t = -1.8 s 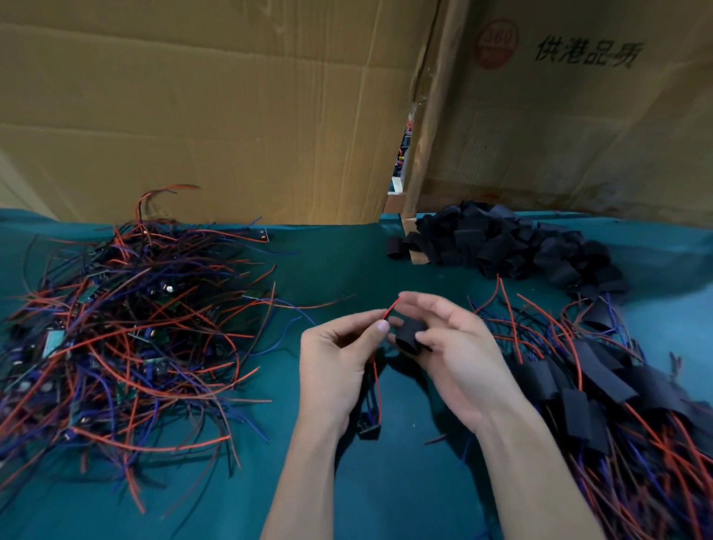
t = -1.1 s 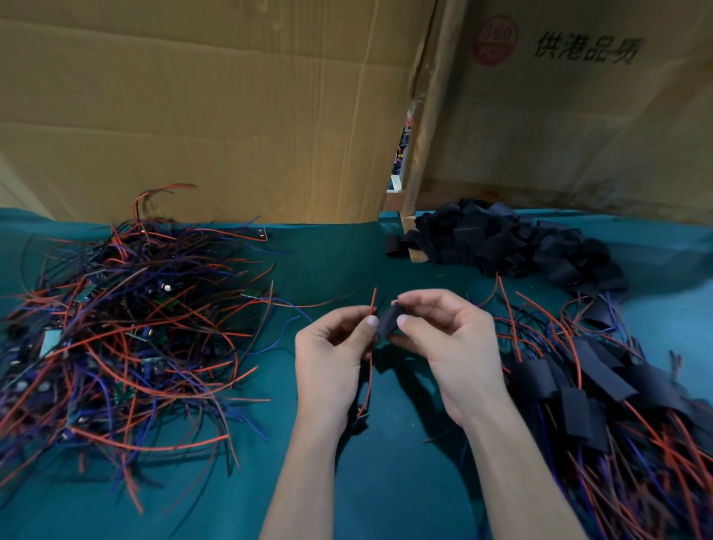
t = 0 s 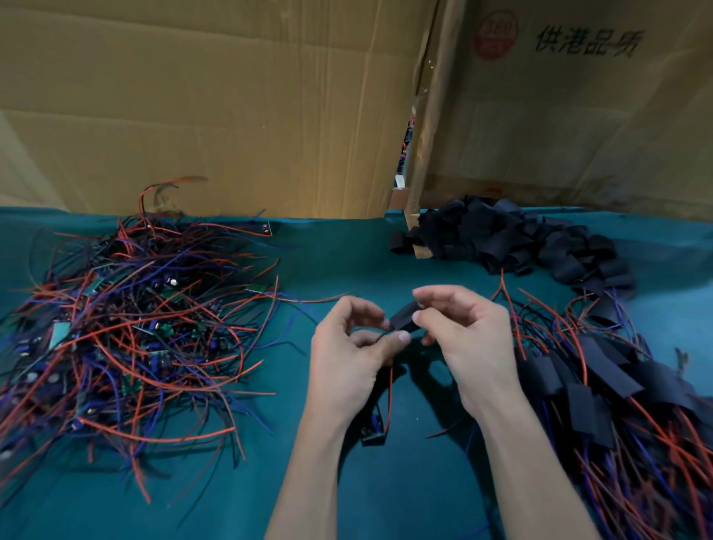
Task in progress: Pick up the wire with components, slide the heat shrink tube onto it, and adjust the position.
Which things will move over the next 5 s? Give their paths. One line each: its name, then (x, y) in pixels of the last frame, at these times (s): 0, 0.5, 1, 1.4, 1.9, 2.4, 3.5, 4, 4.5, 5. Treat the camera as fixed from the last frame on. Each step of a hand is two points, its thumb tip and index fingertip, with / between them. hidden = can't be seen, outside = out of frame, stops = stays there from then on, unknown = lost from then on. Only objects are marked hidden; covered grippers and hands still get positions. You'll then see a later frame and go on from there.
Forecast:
small circuit board with red and black wires: (377, 421) (379, 407) (385, 327) (389, 331) (387, 322) (390, 319) (403, 314) (416, 321) (431, 328) (448, 336)
black heat shrink tube: (404, 317) (416, 307) (414, 304) (405, 312) (432, 291) (399, 311) (404, 313) (416, 322) (430, 332) (446, 344)
small circuit board with brown and blue wires: hidden hidden hidden hidden hidden hidden hidden hidden (250, 285) (313, 205)
left hand: (407, 338)/(383, 321) (397, 332)/(386, 313) (392, 325)/(398, 316) (394, 329)/(384, 295) (392, 337)/(397, 307) (390, 333)/(389, 301) (389, 322)/(389, 308) (387, 321)/(384, 317) unknown
right hand: (416, 315)/(415, 295) (418, 305)/(425, 288) (421, 303)/(452, 269) (410, 307)/(416, 292) (438, 288)/(448, 276) (404, 304)/(416, 296) (402, 307)/(394, 302) unknown

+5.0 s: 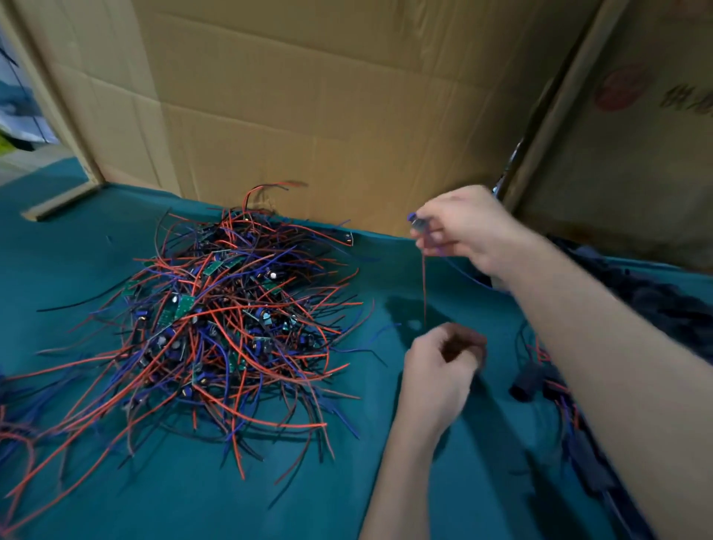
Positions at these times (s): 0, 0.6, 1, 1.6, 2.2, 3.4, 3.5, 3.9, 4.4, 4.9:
small circuit board with brown and blue wires: (419, 225) (448, 319) (454, 321) (458, 324) (465, 327) (503, 343) (504, 343) (501, 340) (506, 347) (505, 350)
black heat shrink tube: hidden hidden hidden (541, 291) (482, 342) (525, 331) (526, 330) (529, 330) (517, 336) (510, 340)
left hand: (470, 358)/(485, 349) (443, 319)/(465, 328) (454, 328)/(467, 332) (454, 328)/(472, 335) (460, 332)/(482, 339) (499, 346)/(514, 373) (498, 346)/(513, 372) (497, 343)/(518, 368) (507, 344)/(517, 374) (504, 354)/(512, 363)
right hand: (420, 219)/(413, 224) (469, 312)/(475, 317) (591, 319)/(609, 314) (530, 314)/(533, 280) (482, 342)/(500, 343) (547, 331)/(552, 331) (550, 330)/(558, 326) (547, 329)/(563, 330) (535, 329)/(537, 322) (522, 330)/(522, 320)

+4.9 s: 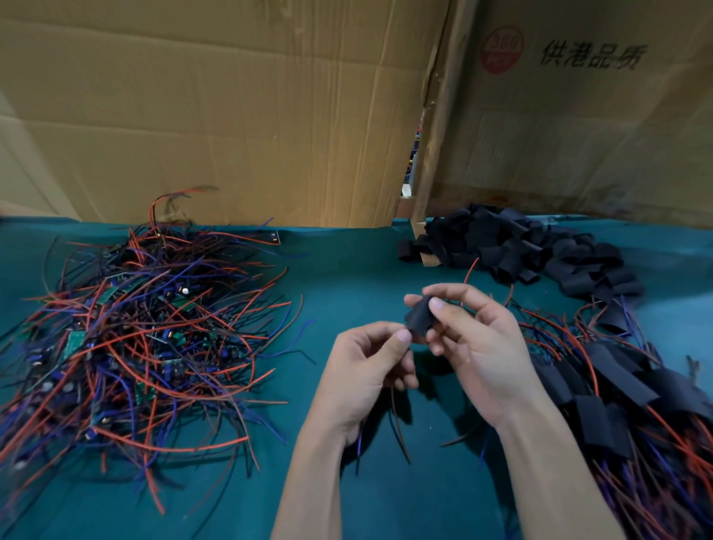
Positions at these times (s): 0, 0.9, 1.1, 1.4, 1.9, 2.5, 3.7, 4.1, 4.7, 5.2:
small circuit board with red, black and brown wires: hidden hidden hidden (232, 338) (236, 300) (353, 319) (395, 353) (378, 365) (388, 376) (385, 384)
black heat shrink tube: hidden hidden hidden hidden hidden hidden (548, 222) (396, 325) (425, 320) (486, 299)
left hand: (413, 333)/(421, 340) (396, 326)/(402, 321) (394, 331)/(404, 325) unknown
right hand: (431, 306)/(428, 295) (550, 282)/(547, 264) (298, 314)/(282, 317) (251, 343)/(244, 335) (297, 254)/(300, 252) (396, 453)/(390, 439) (541, 232)/(568, 234) (381, 346)/(407, 344) (414, 338)/(442, 307) (491, 297)/(506, 296)

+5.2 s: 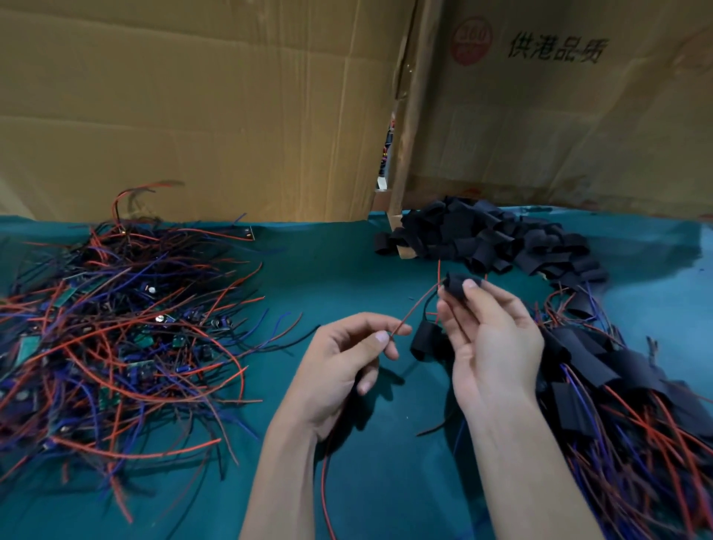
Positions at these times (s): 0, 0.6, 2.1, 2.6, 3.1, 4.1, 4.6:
black heat shrink tube: (458, 287) (383, 323) hidden hidden hidden hidden hidden
small circuit board with brown and dark wires: (221, 323) (221, 323) (221, 323) (219, 322) (297, 221) (360, 330) (394, 393)
left hand: (387, 335)/(404, 331) (365, 341)/(372, 312) (373, 323)/(378, 319) unknown
right hand: (463, 286)/(477, 284) (385, 324)/(393, 307) unknown

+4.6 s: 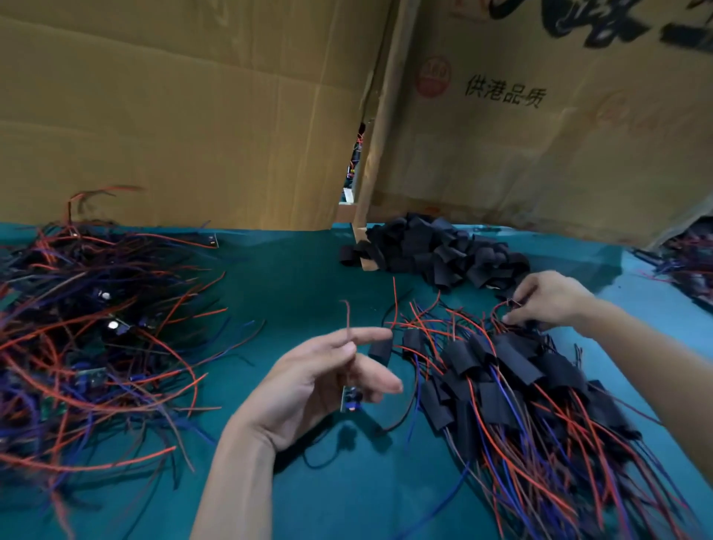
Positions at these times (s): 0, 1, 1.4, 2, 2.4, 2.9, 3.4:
small circuit board with brown and dark wires: (351, 397) (321, 361) (353, 357) (360, 352) (342, 343) (337, 312) (324, 308)
black heat shrink tube: hidden (355, 291) (399, 263) (395, 286) (360, 312) (379, 282) (337, 298)
left hand: (363, 348)/(391, 339) (339, 326)/(357, 334) (357, 344)/(388, 351) (361, 348)/(385, 359) (344, 341)/(352, 318) (331, 321)/(334, 309) (322, 313)/(318, 312)
right hand: (501, 323)/(519, 310) (335, 312)/(335, 289) (396, 253)/(397, 248) (386, 276)/(389, 263) (348, 306)/(350, 291) (371, 269)/(377, 263) (336, 286)/(335, 285)

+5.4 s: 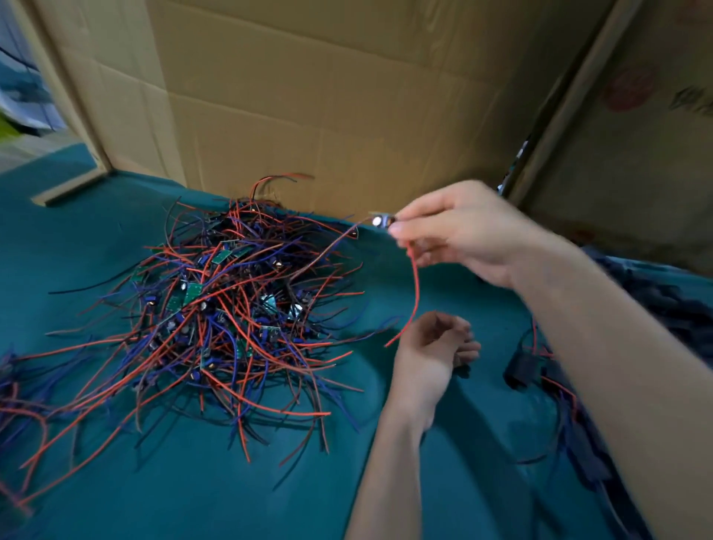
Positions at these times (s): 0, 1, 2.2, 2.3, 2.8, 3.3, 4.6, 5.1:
small circuit board with red, blue and brown wires: (384, 223) (488, 353) (471, 355) (472, 356) (484, 368) (478, 368) (491, 368) (497, 365)
black heat shrink tube: hidden hidden (490, 327) (495, 333) (597, 307) (610, 310) (564, 324) (535, 330)
left hand: (459, 333)/(464, 331) (492, 336)/(496, 325) (471, 325)/(482, 322) (474, 327)/(485, 324) (486, 344)/(500, 346) (481, 343)/(496, 345) (488, 352)/(506, 354) (496, 354)/(498, 332)
right hand: (389, 234)/(392, 233) (706, 308)/(709, 310) (477, 341)/(490, 322) (480, 349)/(502, 333) (609, 311)/(630, 317) (622, 311)/(652, 314) (570, 318)/(613, 304) (541, 324)/(570, 319)

